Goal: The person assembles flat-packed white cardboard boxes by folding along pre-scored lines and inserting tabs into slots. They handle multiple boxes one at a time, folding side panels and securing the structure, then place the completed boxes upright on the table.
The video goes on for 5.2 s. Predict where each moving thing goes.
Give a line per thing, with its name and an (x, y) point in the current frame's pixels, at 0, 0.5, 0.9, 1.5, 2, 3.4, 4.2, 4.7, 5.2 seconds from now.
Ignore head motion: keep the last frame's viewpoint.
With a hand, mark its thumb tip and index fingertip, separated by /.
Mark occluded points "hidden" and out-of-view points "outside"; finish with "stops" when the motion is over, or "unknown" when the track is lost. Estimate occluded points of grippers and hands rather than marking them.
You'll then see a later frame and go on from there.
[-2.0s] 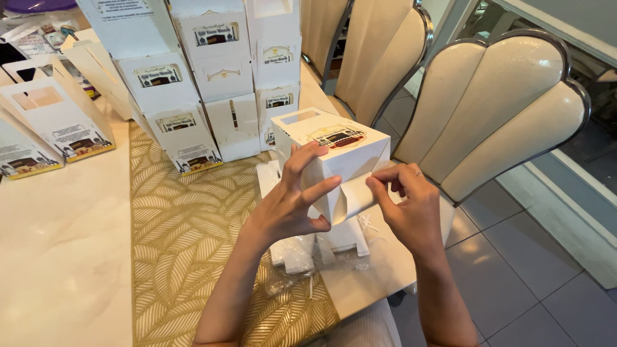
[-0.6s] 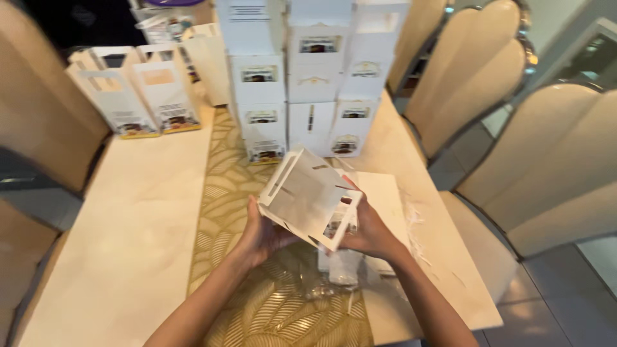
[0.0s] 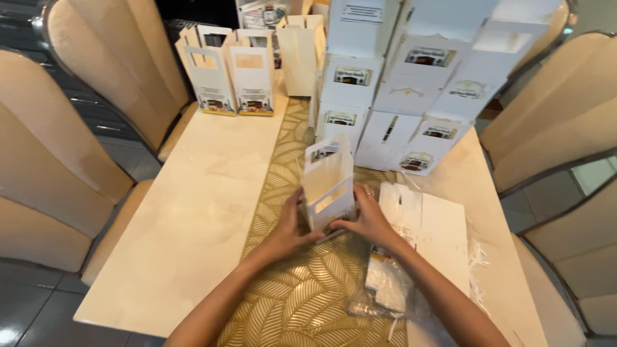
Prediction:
white cardboard gift box: (329, 188) (322, 164) (301, 160) (306, 157) stops
white cardboard gift box: (436, 236) (436, 236) (436, 236) (436, 236) (441, 253) (462, 254) (493, 207) (477, 195) (485, 175)
left hand: (322, 237)/(300, 186) (306, 211)/(281, 147) (290, 198)/(267, 144) (351, 251)/(352, 228) (455, 300)/(460, 274) (474, 309)/(477, 298) (489, 224)/(489, 210) (456, 186)/(446, 194) (447, 185)/(460, 173)
right hand: (331, 226)/(346, 180) (327, 200)/(340, 160) (315, 190)/(321, 172) (442, 239)/(442, 234) (471, 264)/(480, 269) (517, 270)/(488, 271) (525, 241)/(544, 228) (549, 209)/(521, 200) (555, 183)/(611, 177)

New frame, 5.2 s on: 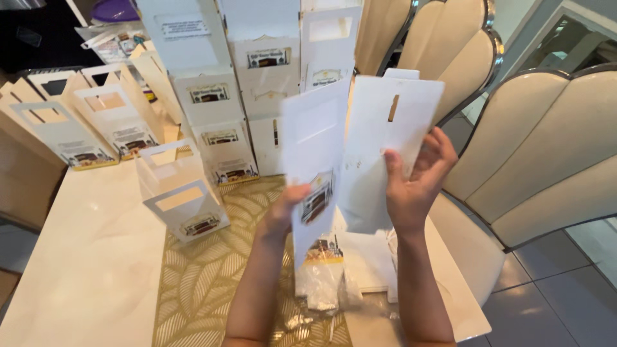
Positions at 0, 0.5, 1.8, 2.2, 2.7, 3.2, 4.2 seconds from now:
white cardboard gift box: (355, 159) (356, 166) (368, 190) (374, 200) (369, 175) (371, 165) (378, 150)
left hand: (310, 185)/(331, 165) (318, 186)/(343, 165) (352, 243)/(354, 159) (348, 256)/(341, 159) (351, 226)/(293, 128) (341, 187)/(297, 128) (307, 152)/(314, 145)
right hand: (388, 156)/(425, 138) (353, 172)/(365, 155) (380, 177)/(389, 170) (370, 205)/(374, 193) (386, 184)/(404, 178) (423, 174)/(450, 177) (431, 152)/(432, 140)

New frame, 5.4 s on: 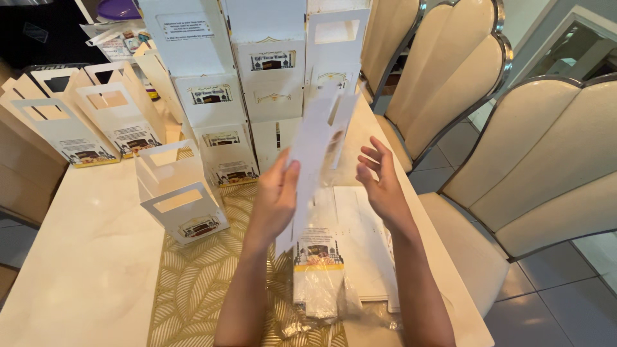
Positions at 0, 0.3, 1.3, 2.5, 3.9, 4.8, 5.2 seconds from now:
white cardboard gift box: (313, 164) (331, 159) (362, 164) (370, 167) (360, 179) (377, 212) (380, 189)
left hand: (298, 166)/(306, 147) (284, 166)/(260, 142) (351, 218)/(294, 135) (354, 225)/(305, 139) (326, 232)/(297, 133) (358, 245)/(349, 166) (365, 235)/(355, 170)
right hand: (359, 166)/(368, 140) (383, 167)/(381, 133) (401, 204)/(432, 219) (382, 195)/(386, 198) (425, 227)/(462, 178) (436, 187)/(443, 191) (433, 182)/(441, 186)

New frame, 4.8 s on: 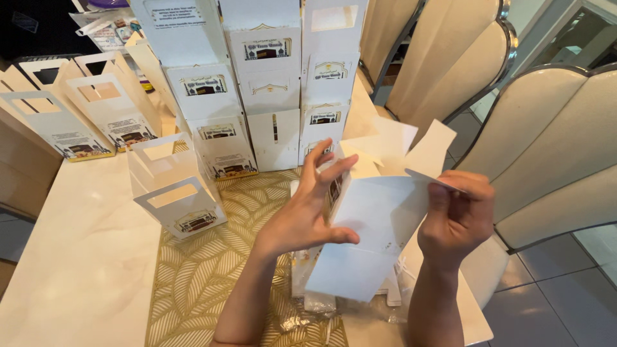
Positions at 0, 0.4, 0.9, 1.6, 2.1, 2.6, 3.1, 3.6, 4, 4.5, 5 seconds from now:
white cardboard gift box: (378, 207) (381, 183) (374, 161) (378, 161) (378, 159) (365, 191) (368, 187) (360, 179) (377, 185) (378, 198) (341, 205)
left hand: (358, 241)/(350, 159) (364, 230)/(355, 163) (360, 211)/(343, 158) (357, 214)/(339, 158) (350, 215)/(336, 157) (357, 239)/(377, 175) (353, 238)/(380, 184) (351, 232)/(376, 194) (346, 236)/(362, 183) (346, 204)/(337, 142) (313, 167)/(331, 144)
right hand: (439, 182)/(446, 186) (436, 177)/(444, 181) (370, 190)/(372, 184) (393, 185)/(400, 190) (399, 186)/(410, 186) (384, 184)/(389, 161) (405, 187)/(408, 165) (399, 192)/(415, 186) (454, 183)/(448, 175) (441, 177)/(421, 135) (389, 186)/(386, 158)

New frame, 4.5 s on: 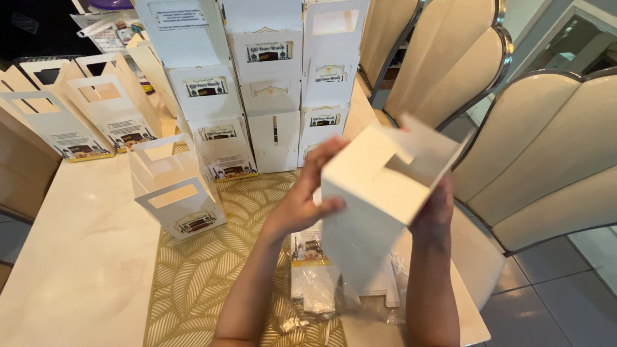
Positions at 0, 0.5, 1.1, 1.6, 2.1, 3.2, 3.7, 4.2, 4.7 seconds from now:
white cardboard gift box: (378, 198) (341, 205) (342, 222) (352, 220) (356, 208) (357, 214) (365, 214) (372, 179) (364, 157)
left hand: (346, 203)/(338, 142) (314, 167)/(331, 144) (310, 178)/(337, 171) (300, 192)/(342, 159) (321, 254)/(335, 176) (339, 263)/(358, 209) (345, 263)/(364, 210) (358, 232)/(371, 200) (364, 207)/(374, 202)
right hand: (440, 177)/(420, 136) (389, 186)/(386, 158) (365, 214)/(373, 213) (396, 209)/(402, 208) (399, 209)/(399, 192) (377, 214)/(381, 207) (380, 206)/(392, 174) (400, 242)/(401, 206) (394, 204)/(398, 208)

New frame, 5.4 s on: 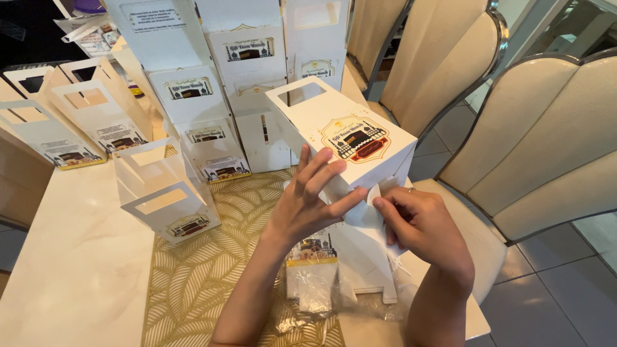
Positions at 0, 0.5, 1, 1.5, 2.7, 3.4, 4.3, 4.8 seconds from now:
white cardboard gift box: (352, 154) (348, 152) (354, 172) (353, 182) (355, 186) (350, 190) (348, 200) (345, 195)
left hand: (345, 194)/(363, 193) (356, 204)/(360, 191) (346, 216)/(342, 174) (359, 228)/(351, 173) (356, 211)/(336, 163) (340, 202)/(330, 164) (357, 248)/(369, 189) (355, 241)/(366, 182)
right hand: (377, 205)/(382, 221) (377, 200)/(378, 203) (421, 246)/(410, 198) (394, 176)/(402, 165) (365, 195)/(373, 197) (379, 194)/(393, 185) (379, 185)/(384, 182) (381, 181)/(383, 175)

